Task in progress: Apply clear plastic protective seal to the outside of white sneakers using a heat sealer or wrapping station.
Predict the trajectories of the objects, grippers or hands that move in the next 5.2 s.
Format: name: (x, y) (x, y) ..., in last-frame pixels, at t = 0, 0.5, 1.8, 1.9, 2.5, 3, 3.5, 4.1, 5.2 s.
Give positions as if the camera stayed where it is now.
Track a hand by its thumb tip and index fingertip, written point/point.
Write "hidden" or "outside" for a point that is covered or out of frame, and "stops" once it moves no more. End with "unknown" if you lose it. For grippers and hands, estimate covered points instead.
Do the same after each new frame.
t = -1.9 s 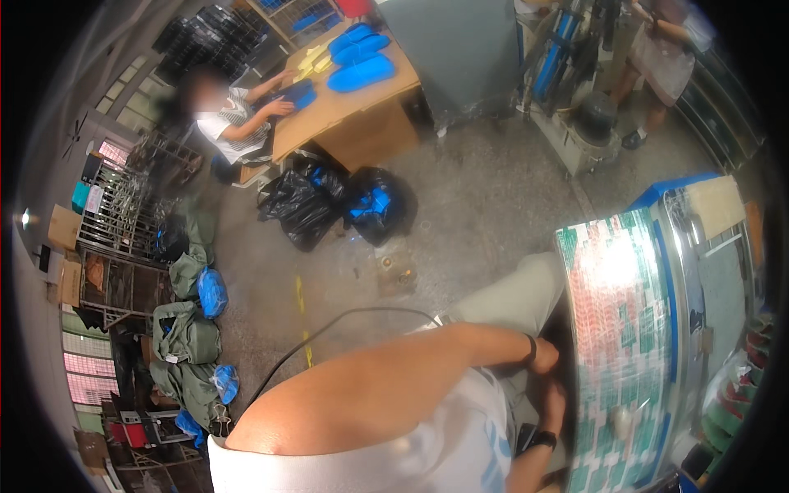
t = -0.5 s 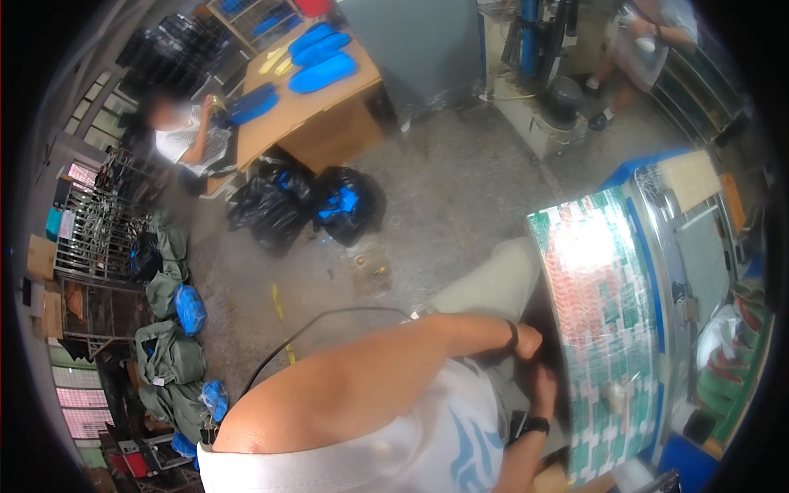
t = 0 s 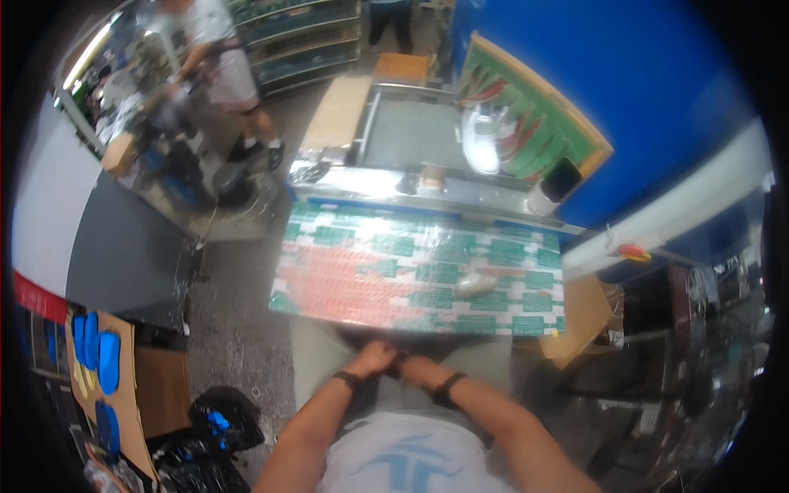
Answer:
white sneaker with green last: (481, 139) (481, 139) (444, 134) (444, 134) (390, 260) (387, 300) (387, 296) (388, 292) (392, 298)
lace hook tool with pale handle: (475, 285) (475, 285) (465, 283) (465, 283) (464, 280) (456, 315) (388, 333) (379, 348) (452, 356)
left hand: (397, 351)/(393, 353) (379, 354)/(377, 357) (451, 121)/(446, 128) (451, 122)/(451, 131) (398, 287)/(371, 255) (370, 298)/(368, 299) (398, 280)/(400, 232) (390, 283)/(395, 236) (387, 287)/(390, 242)
right hand: (399, 379)/(400, 372) (389, 361)/(386, 354) (447, 307)/(448, 282) (449, 307)/(450, 282) (452, 297)/(458, 271) (445, 327)/(445, 308) (379, 343)/(393, 291) (370, 374)/(369, 335) (441, 368)/(445, 322)

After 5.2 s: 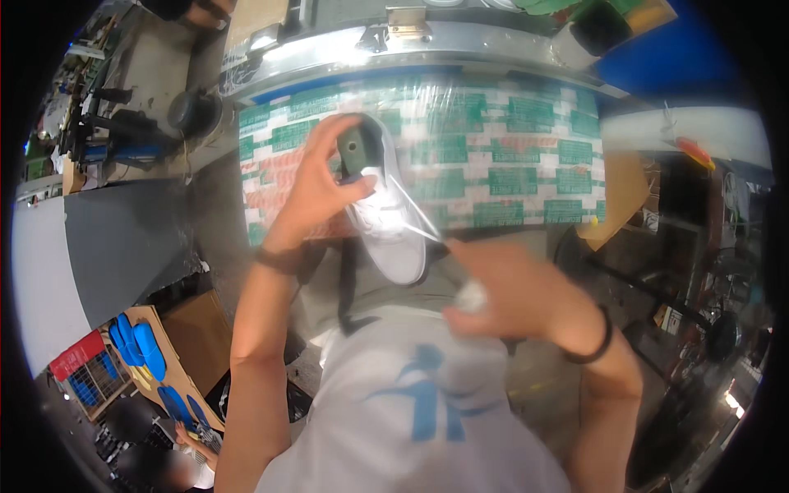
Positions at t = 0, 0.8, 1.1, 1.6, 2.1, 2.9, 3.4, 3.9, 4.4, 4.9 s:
lace hook tool with pale handle: (469, 293) (388, 265) (439, 295) (445, 297) (439, 279) (416, 280) (425, 292) (436, 312) (427, 306) (432, 232)
left hand: (376, 184)/(368, 122) (388, 189)/(374, 117) (389, 188)/(375, 117) (386, 186)/(376, 116) (408, 190)/(394, 117) (410, 189)/(392, 119) (410, 189)/(394, 120) (409, 190)/(394, 120) (407, 191)/(390, 122) (373, 193)/(350, 127)
right hand: (457, 301)/(459, 231) (374, 278)/(378, 211) (419, 316)/(413, 250) (424, 318)/(422, 251) (420, 287)/(428, 219) (401, 293)/(404, 224) (404, 307)/(410, 238) (411, 325)/(421, 253) (412, 314)/(420, 248) (408, 255)/(422, 206)

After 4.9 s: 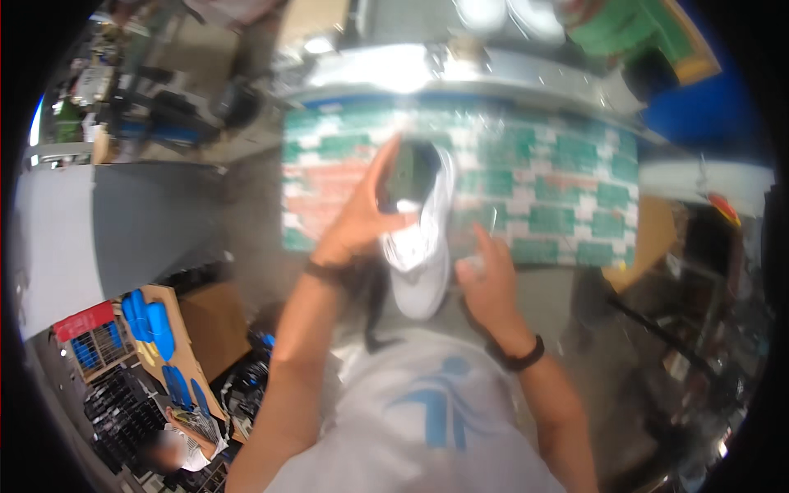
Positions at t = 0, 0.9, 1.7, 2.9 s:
white sneaker with green last: (418, 228) outside outside hidden
white sneaker with green last: (480, 14) (480, 14) outside (439, 190)
lace hook tool with pale handle: (473, 264) (505, 219) (491, 215) (440, 277)
left hand: (423, 219)/(406, 149) (326, 5)/outside outside (407, 187)/(403, 163)
right hand: (447, 282)/(467, 237) (493, 224)/(503, 197) (475, 221)/(495, 203) (426, 278)/(435, 211)

